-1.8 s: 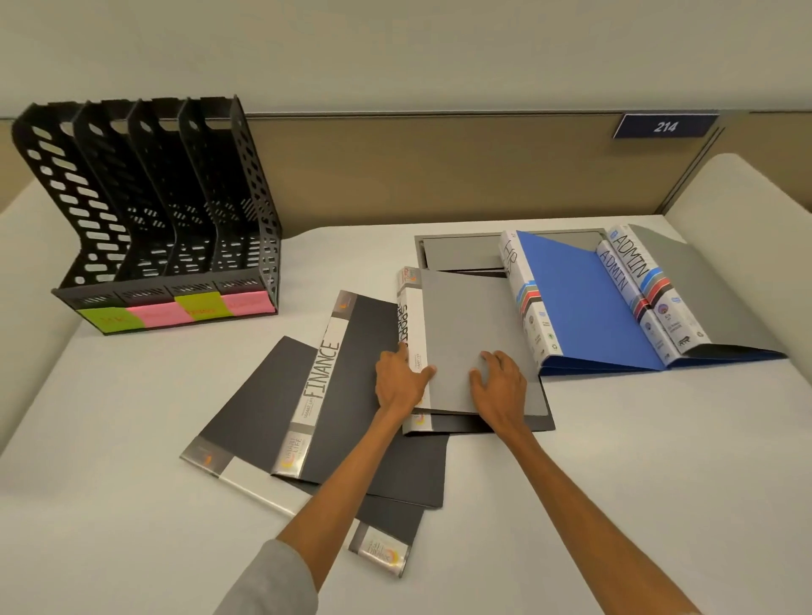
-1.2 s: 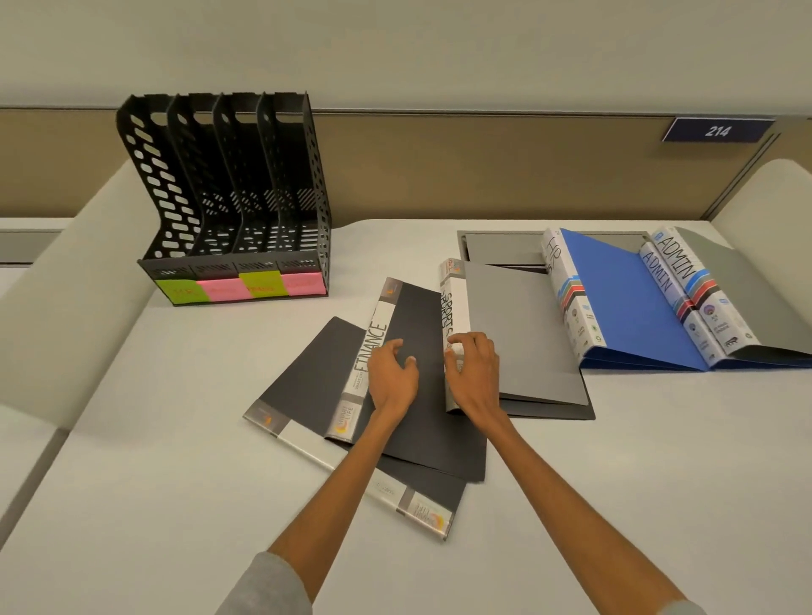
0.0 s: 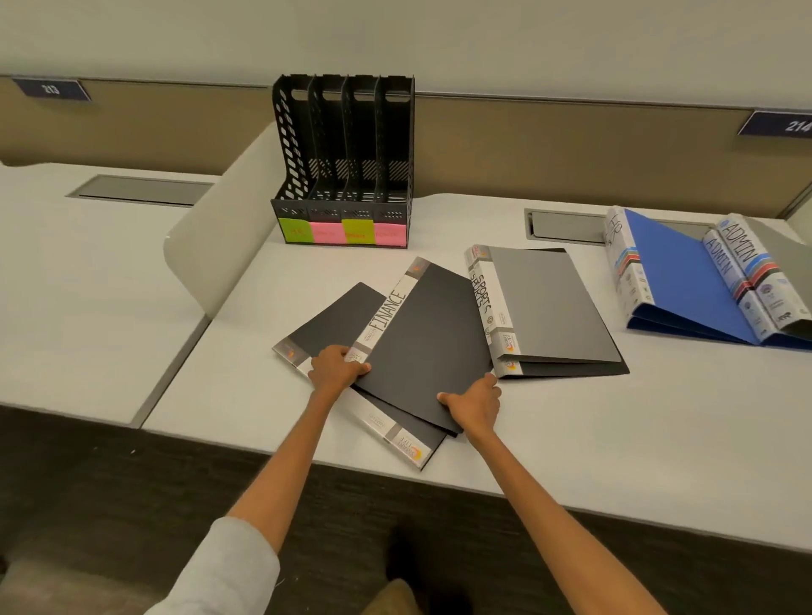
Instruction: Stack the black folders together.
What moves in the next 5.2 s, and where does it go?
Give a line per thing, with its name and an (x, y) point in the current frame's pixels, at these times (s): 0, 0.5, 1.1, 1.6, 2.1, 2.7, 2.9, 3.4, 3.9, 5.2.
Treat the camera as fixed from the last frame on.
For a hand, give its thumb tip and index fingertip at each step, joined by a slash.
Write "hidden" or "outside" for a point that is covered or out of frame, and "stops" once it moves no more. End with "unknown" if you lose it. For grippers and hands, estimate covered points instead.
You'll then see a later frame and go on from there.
black folder with FINANCE on its cover strip: (421, 345) (437, 328) (423, 324) (423, 324) (423, 324) (423, 324) (423, 324) (423, 324) (423, 324) (399, 265)
pair of grey and black SPORTS folders: (543, 309) (543, 309) (543, 309) (547, 299) (554, 298) (568, 269) (574, 274) (560, 282) stops
left hand: (372, 367)/(359, 360) (380, 344)/(370, 326) (490, 315)/(465, 304) (528, 322)/(507, 300) (528, 309)/(518, 302) (519, 290)/(514, 275) (519, 286)/(514, 278) (519, 308)/(508, 284) (466, 295)/(456, 276) (358, 290)/(342, 291)
right hand: (438, 396)/(485, 379) (462, 365)/(489, 358) (546, 339)/(561, 350) (533, 340)/(567, 356) (539, 344)/(576, 365) (533, 323)/(567, 335) (535, 315)/(570, 325) (539, 327)/(537, 344) (498, 333)/(499, 350) (423, 301)/(444, 300)

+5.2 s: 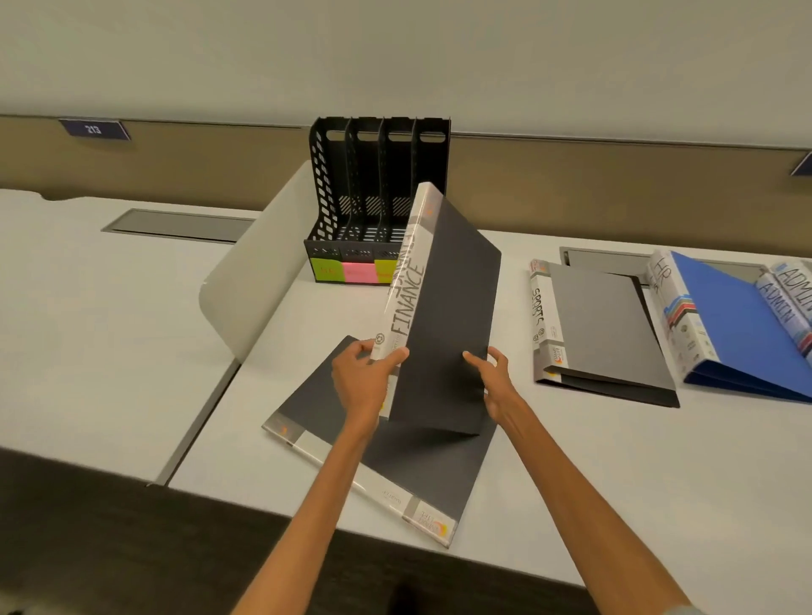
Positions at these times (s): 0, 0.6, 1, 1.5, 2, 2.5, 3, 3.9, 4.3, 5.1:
black folder with FINANCE on its cover strip: (443, 317) (463, 287) (478, 303) (463, 353) (461, 356) (456, 366) (456, 366) (456, 366) (456, 366) hidden
black folder with FINANCE on its spine: (381, 444) (381, 444) (381, 444) (381, 444) (381, 444) (377, 441) (383, 437) (324, 359) (390, 344) (467, 348)
left hand: (404, 349)/(385, 347) (426, 323)/(406, 318) (430, 329)/(415, 332) (416, 374)/(403, 363) (411, 396)/(406, 373) (321, 434)/(253, 449) (319, 419)/(309, 419) (247, 316)/(260, 324) (377, 355)/(355, 312) (402, 345)/(409, 348)
right hand: (465, 353)/(485, 349) (490, 327)/(515, 320) (519, 319)/(557, 316) (494, 369)/(525, 351) (475, 390)/(486, 374) (363, 417)/(367, 396) (350, 423)/(352, 399) (374, 350)/(371, 351) (396, 355)/(396, 352) (514, 331)/(531, 328)

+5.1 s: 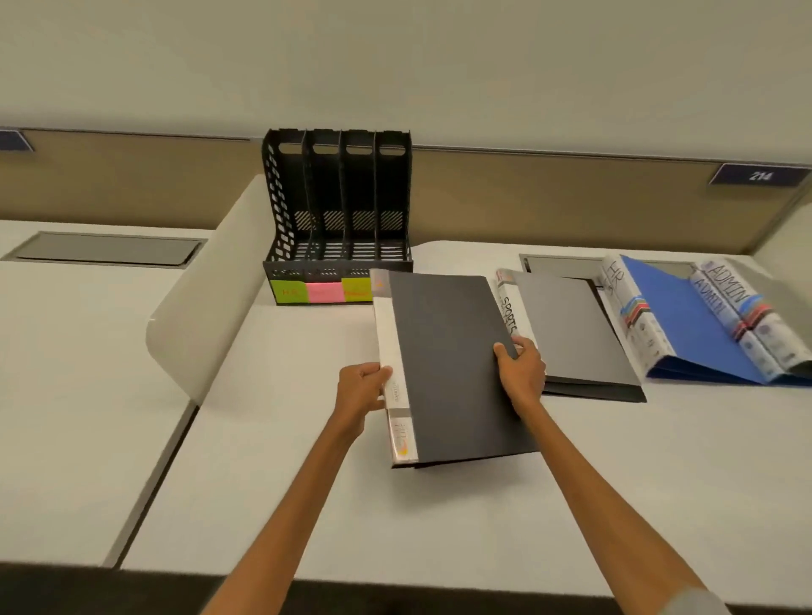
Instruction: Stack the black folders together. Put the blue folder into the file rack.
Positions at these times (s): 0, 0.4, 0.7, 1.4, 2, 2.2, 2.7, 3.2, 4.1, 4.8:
black folder with FINANCE on its spine: (450, 365) (453, 377) (450, 377) (450, 385) stops
left hand: (389, 370)/(396, 372) (423, 386)/(409, 372) (427, 403)/(406, 378) (420, 417)/(399, 397) (427, 412)/(396, 398) (421, 405)/(379, 381) (472, 384)/(446, 359) (563, 388)/(538, 362) (717, 347)/(694, 325) (674, 338)/(632, 317)
right hand: (497, 344)/(511, 338) (489, 359)/(508, 345) (511, 400)/(530, 394) (510, 420)/(524, 425) (506, 424)/(522, 426) (500, 425)/(519, 425) (520, 394)/(540, 387) (601, 380)/(619, 377) (748, 355)/(758, 350) (698, 333)/(706, 333)

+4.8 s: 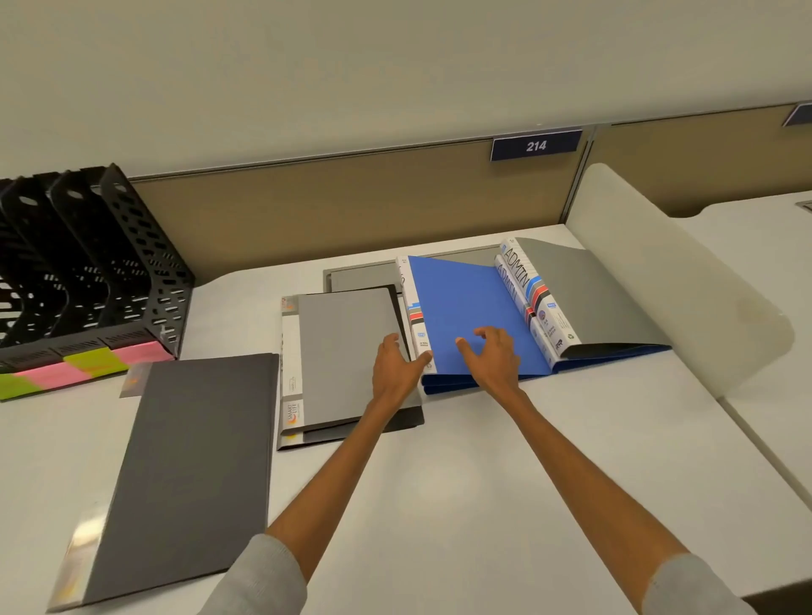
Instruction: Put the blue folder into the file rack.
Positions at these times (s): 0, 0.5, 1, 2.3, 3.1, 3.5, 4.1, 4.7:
blue HR folder: (467, 317) (468, 318) (463, 322) (195, 311) outside outside outside outside
left hand: (430, 353)/(396, 334) (444, 364)/(423, 355) (428, 373)/(415, 366) (153, 428)/(113, 400) outside outside outside outside
right hand: (459, 340)/(476, 335) (467, 358)/(488, 348) (471, 359)/(491, 349) (44, 208)/(69, 170) outside outside outside outside

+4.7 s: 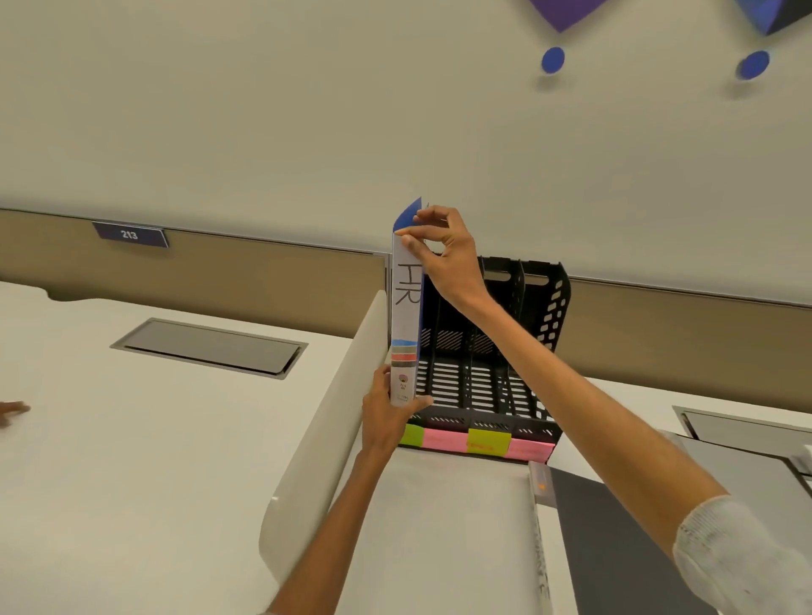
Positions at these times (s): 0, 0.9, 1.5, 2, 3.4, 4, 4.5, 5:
blue HR folder: (407, 308) (406, 308) (418, 307) (421, 305) (414, 312) (415, 310) (412, 323) (415, 330)
left hand: (431, 397)/(401, 367) (404, 402)/(383, 404) (401, 392)/(390, 393) (401, 388)/(385, 378) (415, 399)/(387, 371) (419, 389)/(392, 372) (425, 394)/(385, 363) (421, 391)/(392, 368)
right hand: (405, 240)/(401, 235) (409, 244)/(411, 242) (425, 241)/(425, 239) (430, 239)/(431, 240) (415, 263)/(416, 261) (406, 256)/(394, 248) (399, 280)/(388, 271) (402, 301)/(395, 291)

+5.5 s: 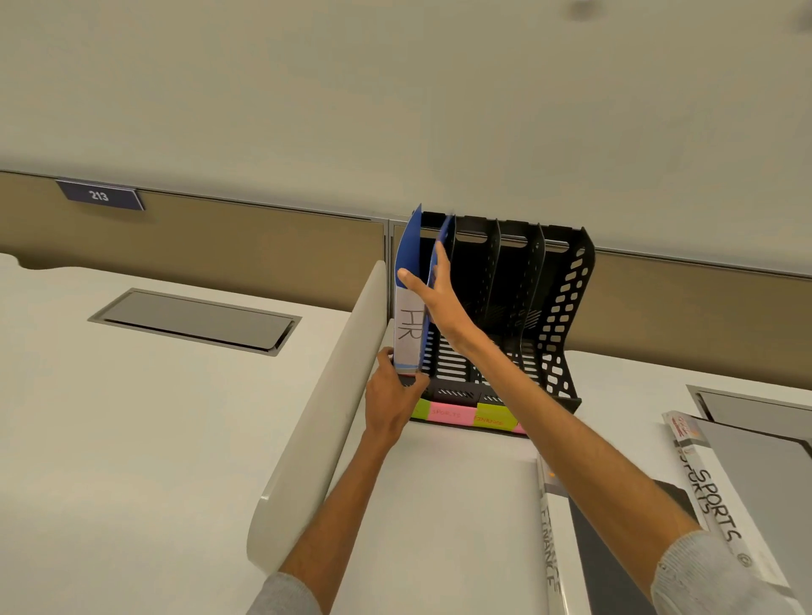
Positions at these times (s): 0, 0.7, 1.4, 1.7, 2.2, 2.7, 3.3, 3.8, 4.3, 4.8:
left hand: (426, 372)/(397, 347) (426, 370)/(396, 348) (491, 413)/(457, 377) (583, 448)/(565, 412) outside/(802, 471) outside outside outside outside outside
right hand: (395, 275)/(436, 243) (413, 273)/(419, 249) (554, 329)/(548, 308) (685, 378)/(668, 361) outside outside outside outside outside outside

